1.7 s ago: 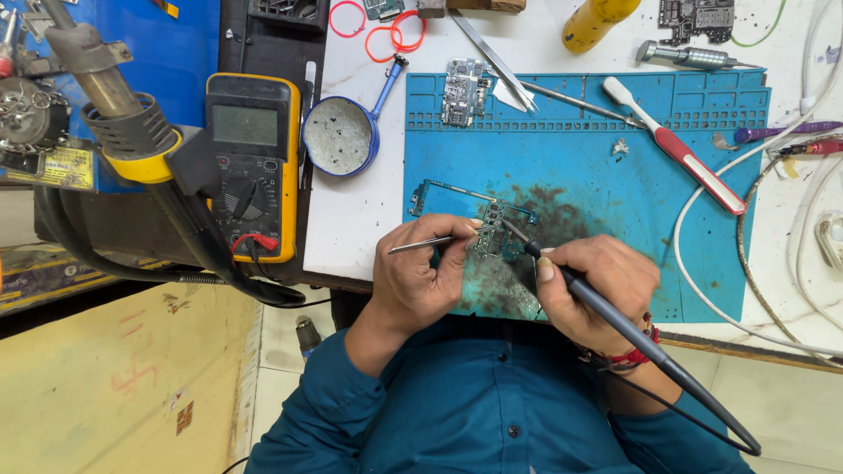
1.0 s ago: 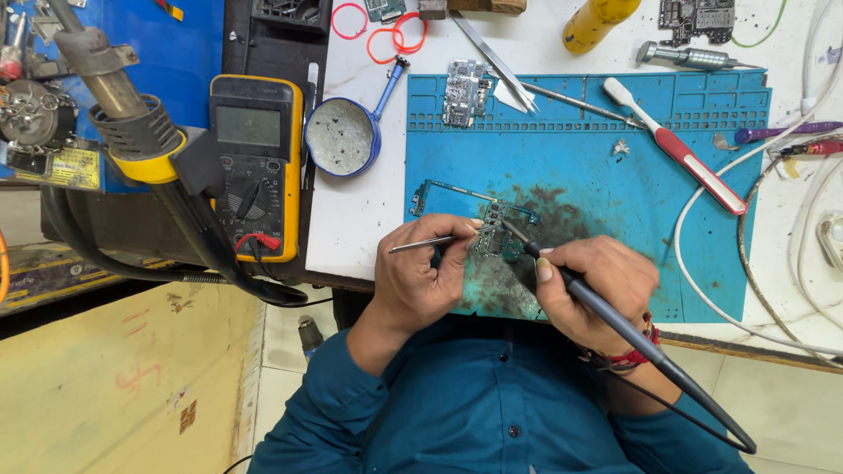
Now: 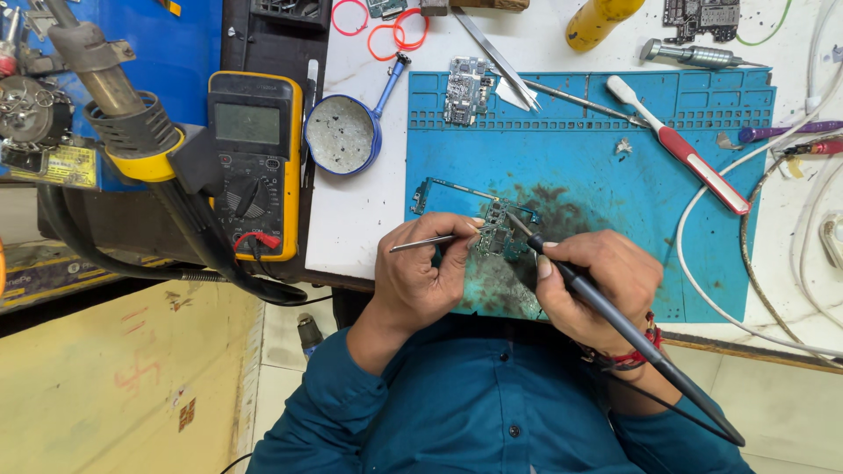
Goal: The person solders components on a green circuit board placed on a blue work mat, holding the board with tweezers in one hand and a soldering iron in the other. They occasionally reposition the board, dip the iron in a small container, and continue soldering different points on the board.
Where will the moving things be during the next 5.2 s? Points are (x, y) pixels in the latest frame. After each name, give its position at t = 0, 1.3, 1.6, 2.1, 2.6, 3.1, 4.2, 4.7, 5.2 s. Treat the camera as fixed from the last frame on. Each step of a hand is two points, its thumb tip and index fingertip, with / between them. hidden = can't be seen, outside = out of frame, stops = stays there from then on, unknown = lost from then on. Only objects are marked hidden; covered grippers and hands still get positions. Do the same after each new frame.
grey soldering iron: (594, 300) (595, 304) (596, 307) (596, 306) (598, 306) (597, 304) (612, 294) stops

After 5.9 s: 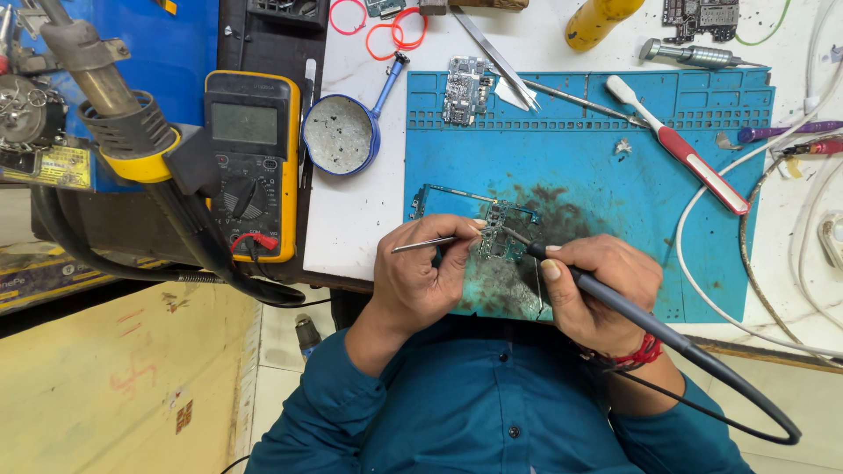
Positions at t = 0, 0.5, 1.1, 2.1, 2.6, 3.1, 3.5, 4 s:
left hand: (477, 234)/(469, 228) (476, 234)/(468, 228) (477, 234)/(469, 229) (478, 233)/(469, 228) (477, 234)/(467, 227) (478, 235)/(468, 228) (480, 234)/(476, 226) (483, 237)/(487, 226)

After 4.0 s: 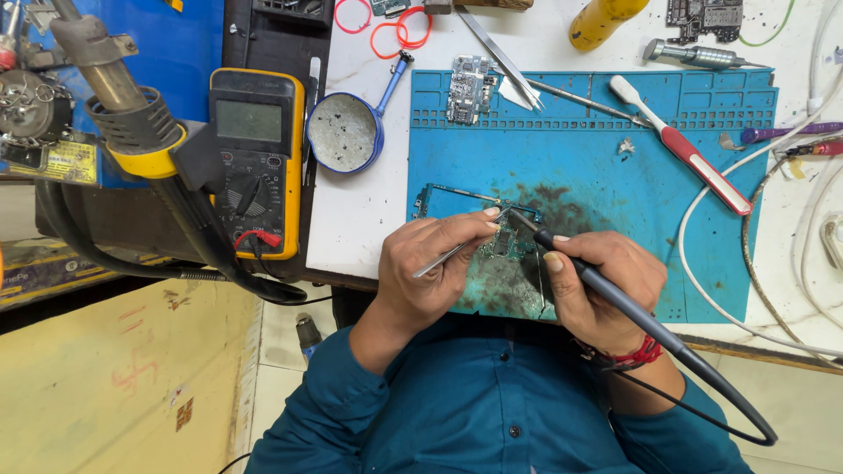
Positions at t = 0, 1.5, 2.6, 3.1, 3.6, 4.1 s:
grey soldering iron: (607, 291) (605, 292) (604, 291) (577, 270) (545, 262) (577, 278)
metal tweezers: (450, 253) (449, 249) (448, 246) (447, 243) (424, 255) (435, 251)
left hand: (486, 236)/(490, 225) (482, 234)/(484, 227) (486, 233)/(483, 224) (484, 231)/(481, 223) (458, 243)/(445, 234) (469, 244)/(460, 229)
right hand: (548, 249)/(567, 246) (546, 249)/(564, 246) (545, 249)/(560, 245) (538, 232)/(545, 207) (496, 262)/(525, 213) (541, 247)/(574, 213)

